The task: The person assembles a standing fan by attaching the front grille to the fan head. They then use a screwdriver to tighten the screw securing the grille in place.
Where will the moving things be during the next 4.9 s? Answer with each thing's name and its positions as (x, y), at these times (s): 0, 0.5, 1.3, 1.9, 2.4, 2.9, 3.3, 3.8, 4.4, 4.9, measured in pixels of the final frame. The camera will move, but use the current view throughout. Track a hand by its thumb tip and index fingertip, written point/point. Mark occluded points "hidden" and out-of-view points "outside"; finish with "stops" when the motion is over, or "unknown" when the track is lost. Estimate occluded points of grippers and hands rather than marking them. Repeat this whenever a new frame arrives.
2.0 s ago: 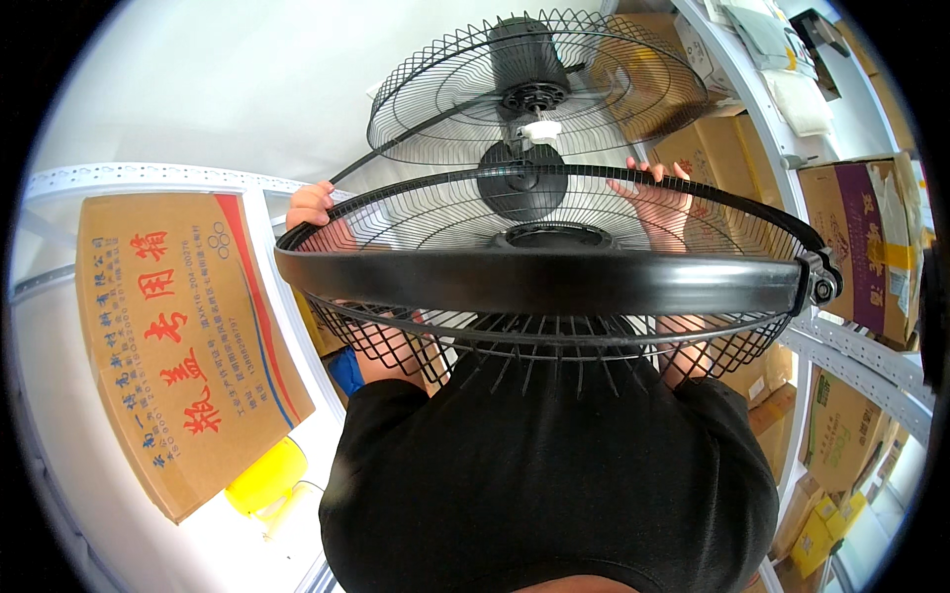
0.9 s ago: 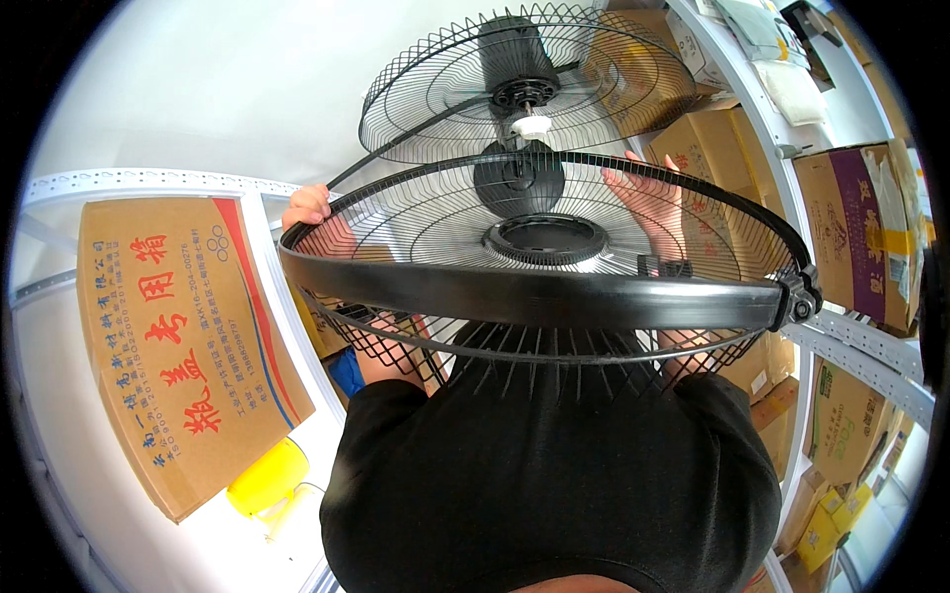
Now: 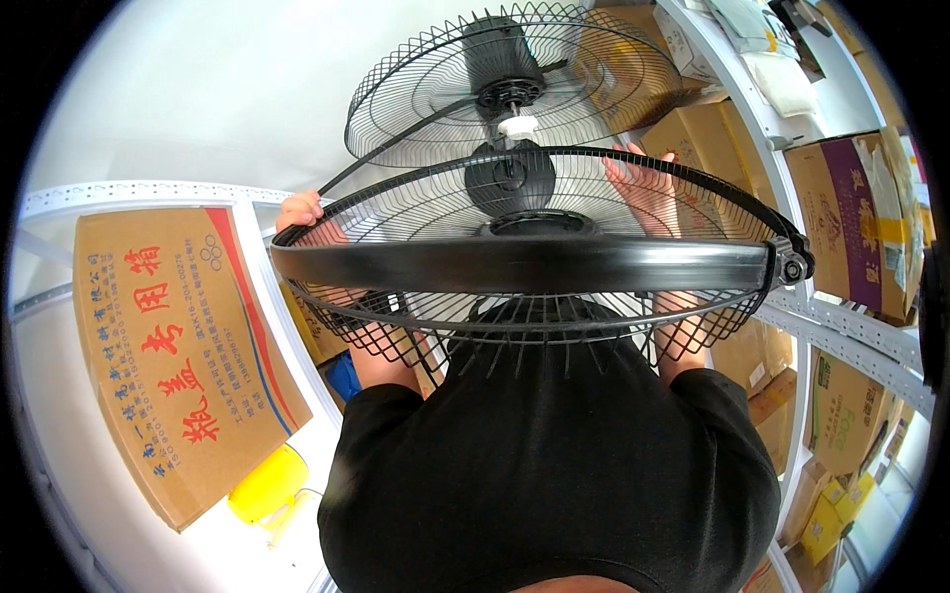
black wire front fan grille with rim ring: (540, 248) (540, 246) (539, 208) (538, 194) (542, 195) (536, 171) (527, 143) (527, 153) (525, 132) (525, 158)
left hand: (307, 229)/(310, 218) (305, 217)/(301, 207) (335, 183)/(330, 155) (350, 177)/(347, 154) (342, 177)/(350, 156) (349, 179)/(354, 157) (334, 179)/(355, 155) (355, 169)/(354, 149) (346, 166)/(355, 150) (353, 172)/(358, 149)
right hand: (673, 159)/(628, 145) (674, 152)/(632, 135) (670, 163)/(633, 151) (663, 158)/(628, 152) (663, 152)/(628, 147) (660, 147)/(626, 143) (652, 135)/(619, 136) (656, 139)/(626, 137) (653, 132)/(625, 132) (647, 136)/(616, 139)

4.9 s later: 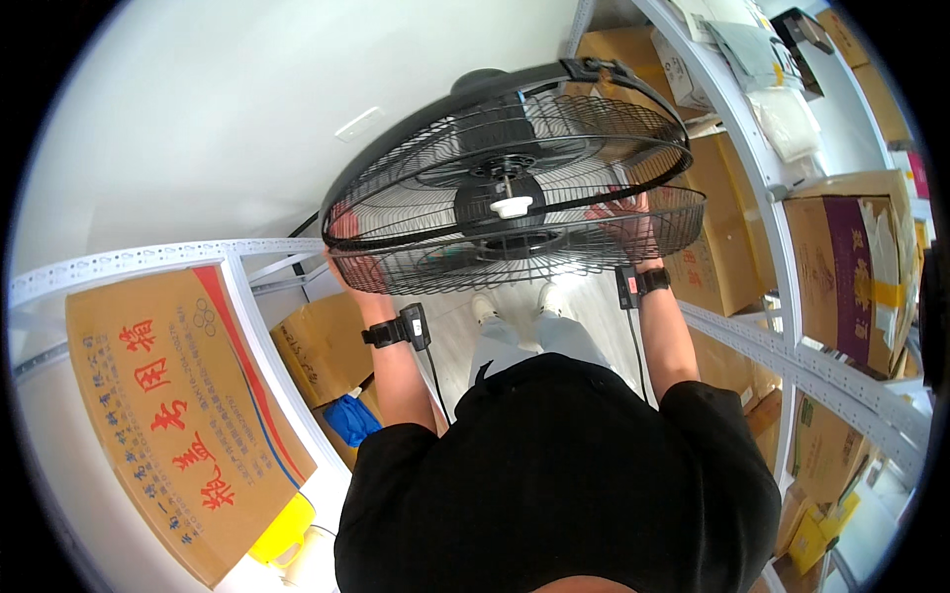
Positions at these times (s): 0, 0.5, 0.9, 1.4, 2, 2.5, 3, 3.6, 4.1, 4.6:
black wire front fan grille with rim ring: (517, 222) (517, 250) (527, 273) (535, 317) (494, 407) (464, 408) (463, 423) (409, 400) (403, 384) (393, 389)
left hand: (341, 245)/(344, 215) (365, 233)/(330, 215) (349, 275)/(348, 265) (317, 361)/(341, 358) (331, 473)/(333, 443) (290, 510)/(306, 481) (308, 532)/(315, 511) (311, 484)/(307, 459) (342, 473)/(318, 451) (334, 486)/(328, 459)
right hand: (642, 187)/(610, 189) (643, 200)/(614, 195) (648, 211)/(611, 215) (656, 236)/(617, 236) (638, 295)/(606, 296) (593, 284)/(567, 268) (568, 284)/(539, 272) (508, 271)/(481, 252) (480, 260)/(469, 229) (468, 266)/(452, 238)

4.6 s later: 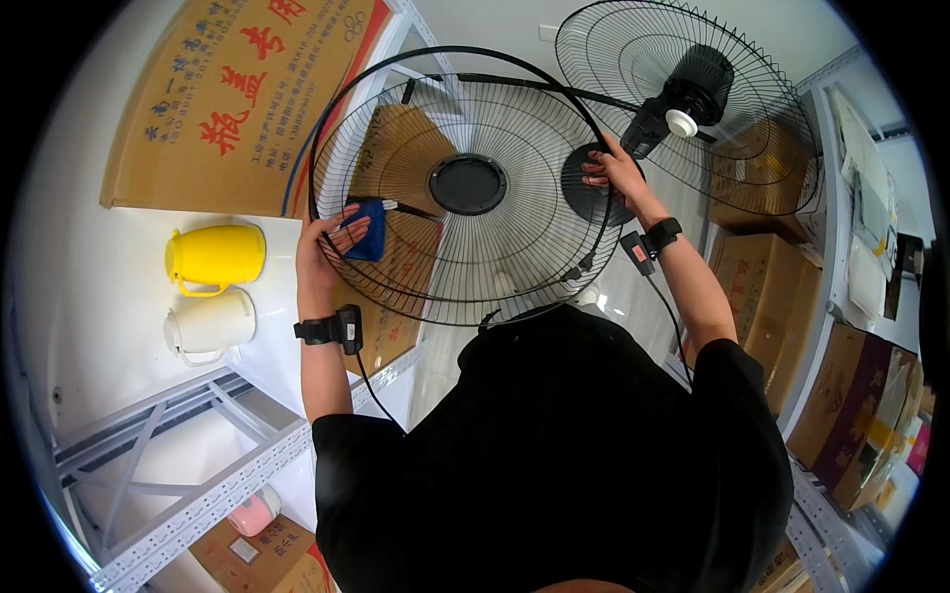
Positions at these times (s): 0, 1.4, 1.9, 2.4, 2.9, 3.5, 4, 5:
black wire front fan grille with rim ring: (468, 185) (471, 153) (474, 159) (476, 167) (473, 169) (472, 168) (466, 171) (458, 165)
left hand: (330, 221)/(343, 203) (310, 196)/(314, 171) (341, 206)/(319, 180) (339, 205)/(345, 198) (326, 200)/(336, 196) (333, 201)/(350, 209) (332, 206)/(339, 201) (320, 214)/(330, 209)
right hand: (601, 156)/(600, 132) (617, 140)/(605, 139) (622, 142)/(614, 135) (621, 142)/(612, 138) (621, 142)/(613, 138) (619, 145)/(614, 138) (616, 146)/(609, 138) (613, 141)/(605, 141)

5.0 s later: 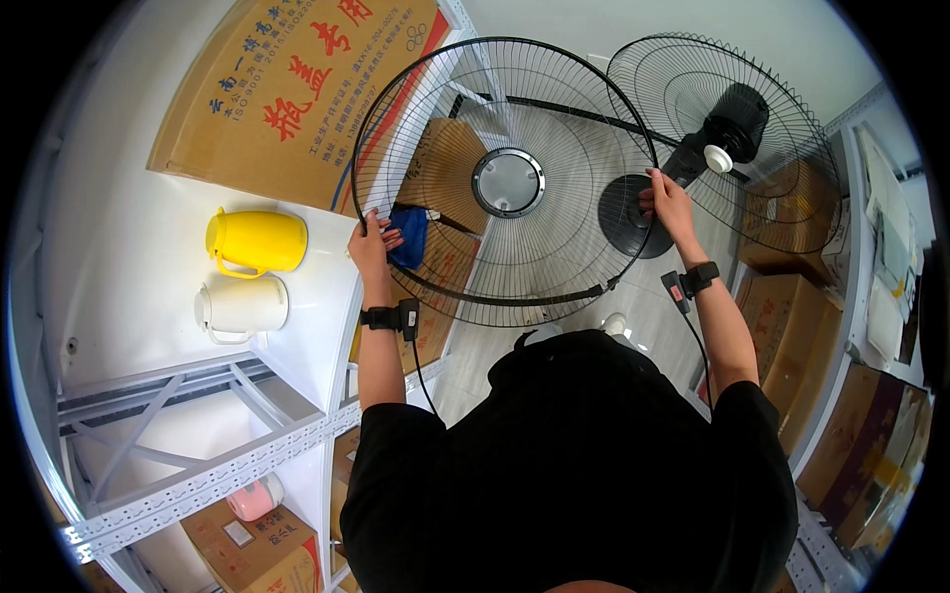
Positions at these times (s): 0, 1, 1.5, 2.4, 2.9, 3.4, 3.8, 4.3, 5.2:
black wire front fan grille with rim ring: (508, 182) (501, 166) (500, 155) (503, 149) (493, 130) (475, 136) stops
left hand: (370, 213)/(379, 210) (361, 207)/(367, 205) (355, 206)/(361, 202) (343, 200)/(347, 192) (342, 224)/(324, 190) (357, 238)/(348, 221) (343, 231)/(334, 212) (349, 232)/(344, 223) (353, 231)/(341, 230)
right hand: (655, 172)/(646, 172) (644, 192)/(644, 174) (644, 191)/(645, 176) (634, 203)/(627, 180) (623, 200)/(614, 176) (611, 199)/(603, 177) (608, 205)/(600, 183) stops

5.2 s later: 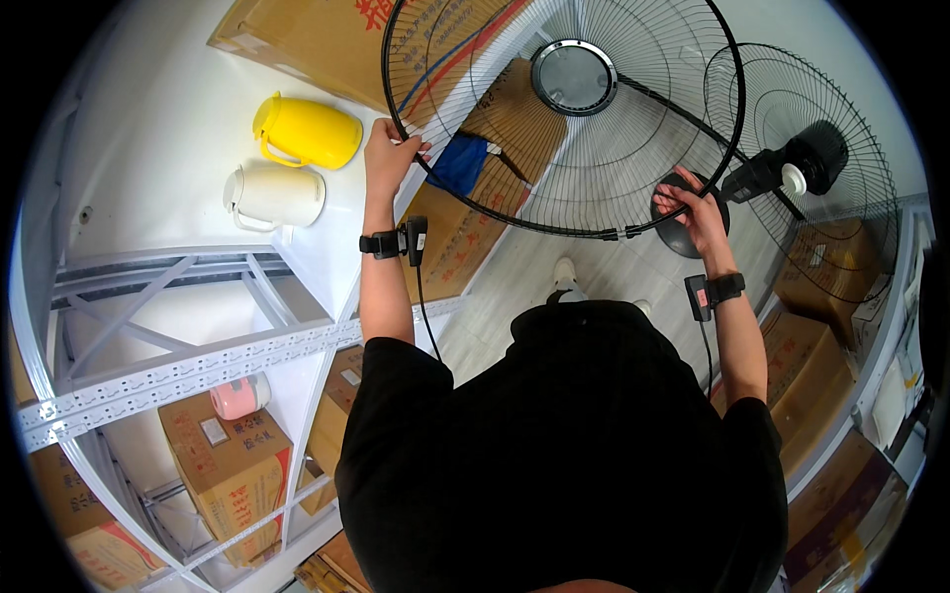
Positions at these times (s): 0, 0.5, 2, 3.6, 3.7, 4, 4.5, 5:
black wire front fan grille with rim ring: (572, 79) (580, 82) (578, 79) (617, 155) (619, 157) (629, 175) (627, 195) (621, 218)
left hand: (417, 136)/(405, 132) (431, 130)/(420, 125) (442, 150)/(425, 126) (491, 119)/(501, 97) (496, 119)/(511, 95) (516, 133)/(538, 118) (550, 170)/(567, 158) (572, 195)/(584, 180)
right hand: (678, 190)/(676, 169) (684, 193)/(680, 172) (679, 190)/(675, 171) (688, 260)/(674, 252) (691, 263)/(677, 254) (699, 282)/(683, 272) (698, 290)/(682, 284) (703, 301)/(685, 298)

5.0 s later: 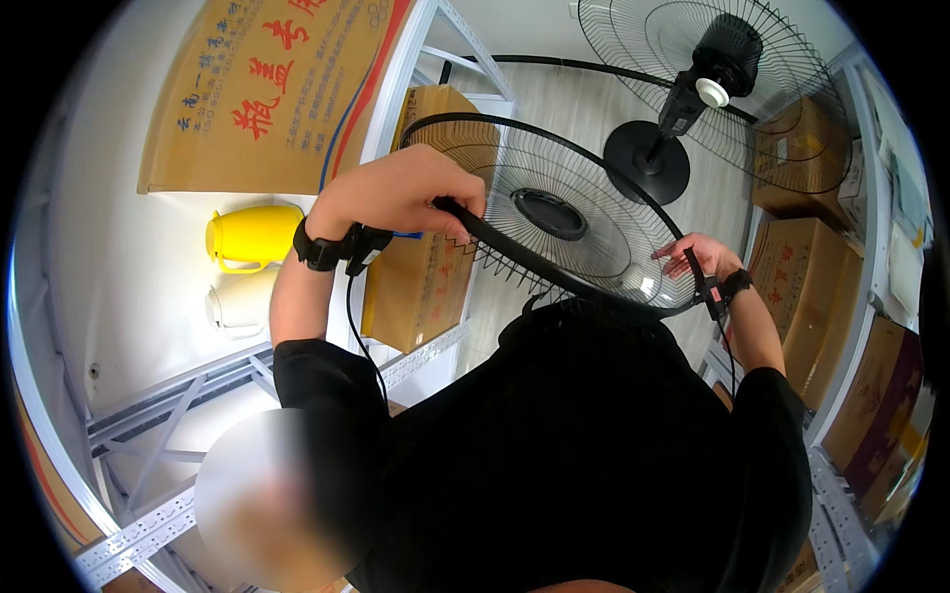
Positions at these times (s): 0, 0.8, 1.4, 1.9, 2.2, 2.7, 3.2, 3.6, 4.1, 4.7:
black wire front fan grille with rim ring: (548, 216) (572, 235) (600, 223) (676, 195) (686, 194) (679, 181) (666, 133) (683, 125) (686, 121) (690, 119)
left hand: (462, 233)/(468, 214) (484, 215)/(489, 189) (549, 173)/(562, 159) (660, 153)/(658, 140) (649, 146)/(658, 136) (575, 96)/(582, 84) (542, 32)/(551, 19) (569, 25)/(571, 12) (579, 16)/(574, 6) outside
right hand: (673, 256)/(656, 259) (667, 245)/(654, 257) (683, 234)/(669, 220) (732, 224)/(715, 213) (748, 227)/(733, 213) (778, 247)/(767, 223) (785, 244)/(776, 220) (794, 233)/(783, 214) (797, 231)/(785, 214) (804, 235)/(791, 209)

